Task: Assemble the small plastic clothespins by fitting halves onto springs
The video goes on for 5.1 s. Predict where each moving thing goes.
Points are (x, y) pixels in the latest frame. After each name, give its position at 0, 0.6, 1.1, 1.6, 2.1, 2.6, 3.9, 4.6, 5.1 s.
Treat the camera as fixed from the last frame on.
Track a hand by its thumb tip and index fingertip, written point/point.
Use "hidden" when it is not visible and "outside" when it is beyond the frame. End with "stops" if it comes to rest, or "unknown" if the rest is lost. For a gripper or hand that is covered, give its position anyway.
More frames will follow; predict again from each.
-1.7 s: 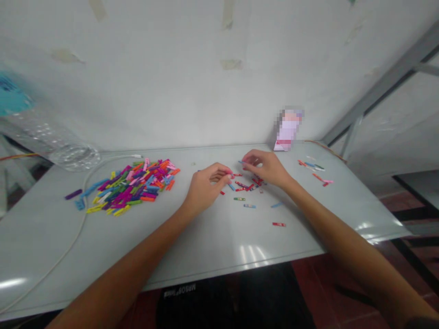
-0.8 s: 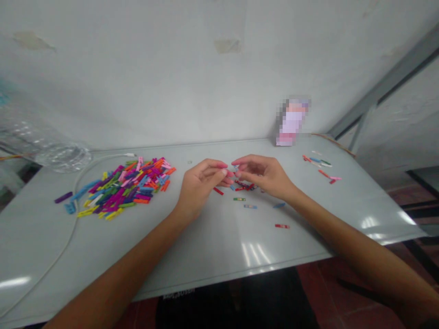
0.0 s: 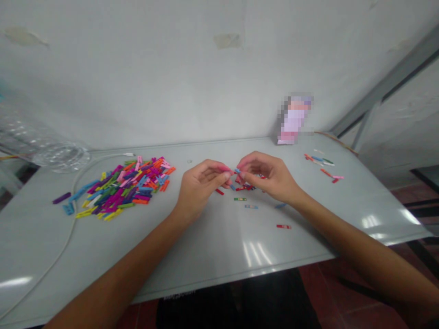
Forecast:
light blue clothespin half: (237, 171) (239, 172) (239, 168) (234, 172) (236, 175) (237, 175) (235, 180) stops
small metal spring: hidden hidden hidden hidden (230, 173) (230, 175) (231, 180) stops
left hand: (231, 174)/(226, 171) (233, 176)/(228, 173) (231, 174)/(227, 170) (231, 173)/(227, 169) (231, 174)/(226, 169) (233, 177)/(228, 173) (233, 179)/(229, 180) (234, 182)/(229, 183) (234, 182)/(232, 181)
right hand: (238, 177)/(238, 170) (236, 179)/(233, 173) (237, 175)/(229, 156) (234, 179)/(231, 171) (235, 177)/(234, 175) (234, 180)/(235, 175) (233, 185)/(235, 180) stops

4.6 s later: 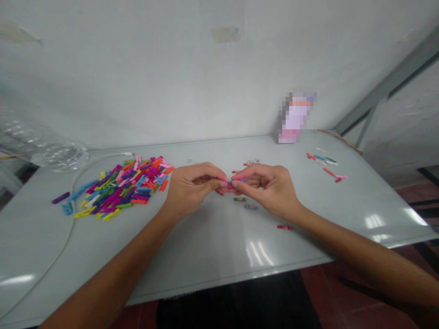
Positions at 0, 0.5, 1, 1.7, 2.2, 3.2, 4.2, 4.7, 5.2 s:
left hand: (232, 182)/(228, 183) (233, 182)/(231, 181) (231, 181)/(231, 177) (237, 179)/(233, 185) (234, 175)/(231, 178) (241, 186)/(234, 186) (235, 179)/(235, 173) (235, 181)/(232, 178) (236, 181)/(232, 180)
right hand: (231, 187)/(231, 182) (232, 184)/(232, 180) (237, 185)/(231, 177) (246, 184)/(231, 177) (236, 175)/(235, 182) (234, 187)/(231, 193) (233, 178)/(231, 184) (230, 179)/(231, 188) (229, 182)/(230, 190)

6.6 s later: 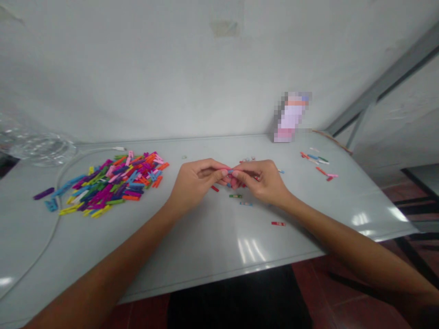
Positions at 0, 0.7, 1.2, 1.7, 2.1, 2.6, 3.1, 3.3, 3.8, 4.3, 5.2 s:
light blue clothespin half: hidden (226, 182) (226, 182) (225, 183) (227, 174) (228, 172) (229, 173) (228, 174) (227, 175) (232, 171) (232, 173)
left hand: (230, 171)/(229, 171) (213, 156)/(210, 158) (220, 165)/(218, 163) (221, 165)/(217, 163) (225, 171)/(225, 169) (229, 170)/(223, 167) (230, 172)/(223, 171) (228, 173)/(222, 172) (226, 176)/(222, 175) (226, 171)/(221, 168) (227, 173)/(221, 171)
right hand: (230, 172)/(230, 184) (236, 171)/(233, 178) (236, 172)/(242, 181) (228, 186)/(230, 183) (230, 178)/(232, 178) (230, 176)/(229, 174) (229, 177)/(227, 177) (229, 176)/(227, 177) (226, 178)/(225, 178) (227, 176)/(227, 174) (227, 179)/(230, 175)

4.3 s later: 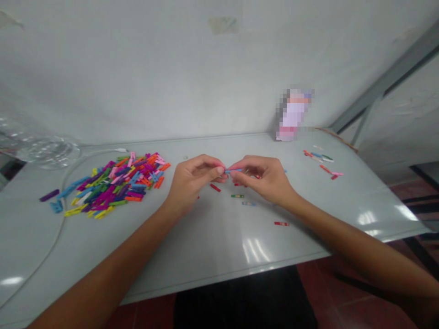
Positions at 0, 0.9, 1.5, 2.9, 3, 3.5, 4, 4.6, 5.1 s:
light blue clothespin half: (234, 171) (233, 173) (233, 178) (240, 163) (238, 163) (235, 168) stops
right hand: (228, 175)/(229, 173) (228, 179)/(232, 175) (227, 185)/(231, 179) (234, 167)/(236, 164) (233, 167)/(237, 164) (230, 172)/(233, 168) (231, 173)/(234, 170) (232, 173)/(236, 172) (228, 175)/(234, 174)

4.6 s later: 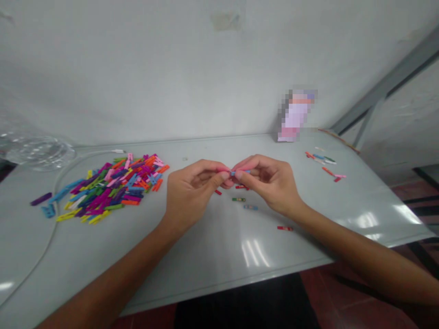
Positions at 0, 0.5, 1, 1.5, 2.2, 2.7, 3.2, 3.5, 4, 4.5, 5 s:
light blue clothespin half: (237, 172) (235, 173) (230, 182) (231, 179) (232, 176) (232, 176) (234, 176) (234, 177) (234, 177) (234, 170) (232, 172)
left hand: (232, 171)/(228, 173) (231, 172)/(228, 175) (229, 181)/(229, 183) (232, 181)/(229, 178) (233, 178)/(228, 174) (234, 178)/(230, 175) (238, 180)/(232, 179) (239, 180)/(231, 180) (241, 177)/(230, 179) (234, 171)/(233, 167) (231, 174)/(233, 172)
right hand: (234, 176)/(238, 176) (230, 179)/(236, 177) (227, 189)/(232, 185) (232, 184)/(233, 180) (232, 181)/(229, 175) (233, 181)/(229, 180) (229, 182)/(229, 181) (228, 180)/(228, 181) (226, 177)/(230, 182) (232, 171)/(233, 170) (230, 174)/(232, 174)

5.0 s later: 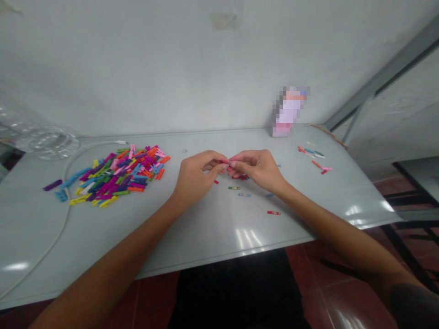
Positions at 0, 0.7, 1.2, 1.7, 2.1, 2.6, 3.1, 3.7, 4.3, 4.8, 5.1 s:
left hand: (227, 165)/(228, 163) (231, 163)/(229, 155) (234, 166)/(224, 158) (232, 161)/(228, 158) (232, 163)/(230, 164) (229, 167)/(224, 179) (229, 170)/(224, 182) stops
right hand: (226, 165)/(228, 165) (230, 158)/(231, 160) (230, 162)/(225, 159) (231, 169)/(231, 162) (237, 167)/(232, 167) (235, 171)/(228, 170) (233, 172)/(226, 174) (229, 169)/(227, 171) (230, 172)/(224, 172) (233, 178)/(226, 178) (234, 178)/(226, 177)

